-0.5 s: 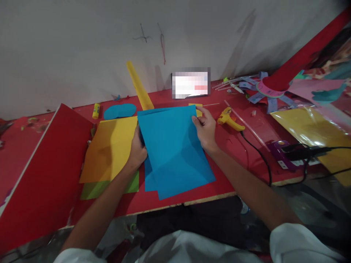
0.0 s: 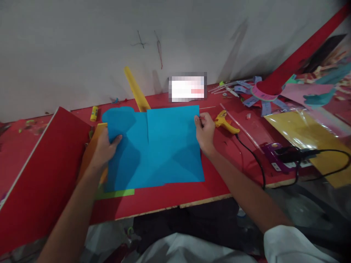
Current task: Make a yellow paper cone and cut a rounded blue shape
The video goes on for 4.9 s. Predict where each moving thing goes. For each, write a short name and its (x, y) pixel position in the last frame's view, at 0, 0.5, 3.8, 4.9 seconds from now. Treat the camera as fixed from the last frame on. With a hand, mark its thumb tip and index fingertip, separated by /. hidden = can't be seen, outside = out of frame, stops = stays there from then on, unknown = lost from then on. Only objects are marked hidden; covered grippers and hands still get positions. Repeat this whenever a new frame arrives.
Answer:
blue paper sheet: (131, 151) (116, 158) (109, 158) (109, 158)
left hand: (121, 134)/(116, 126) (121, 136)/(114, 120) (153, 135)/(151, 129) (152, 135)/(150, 130)
right hand: (195, 114)/(197, 122) (193, 113)/(195, 121) (191, 126)/(189, 122) (191, 125)/(189, 122)

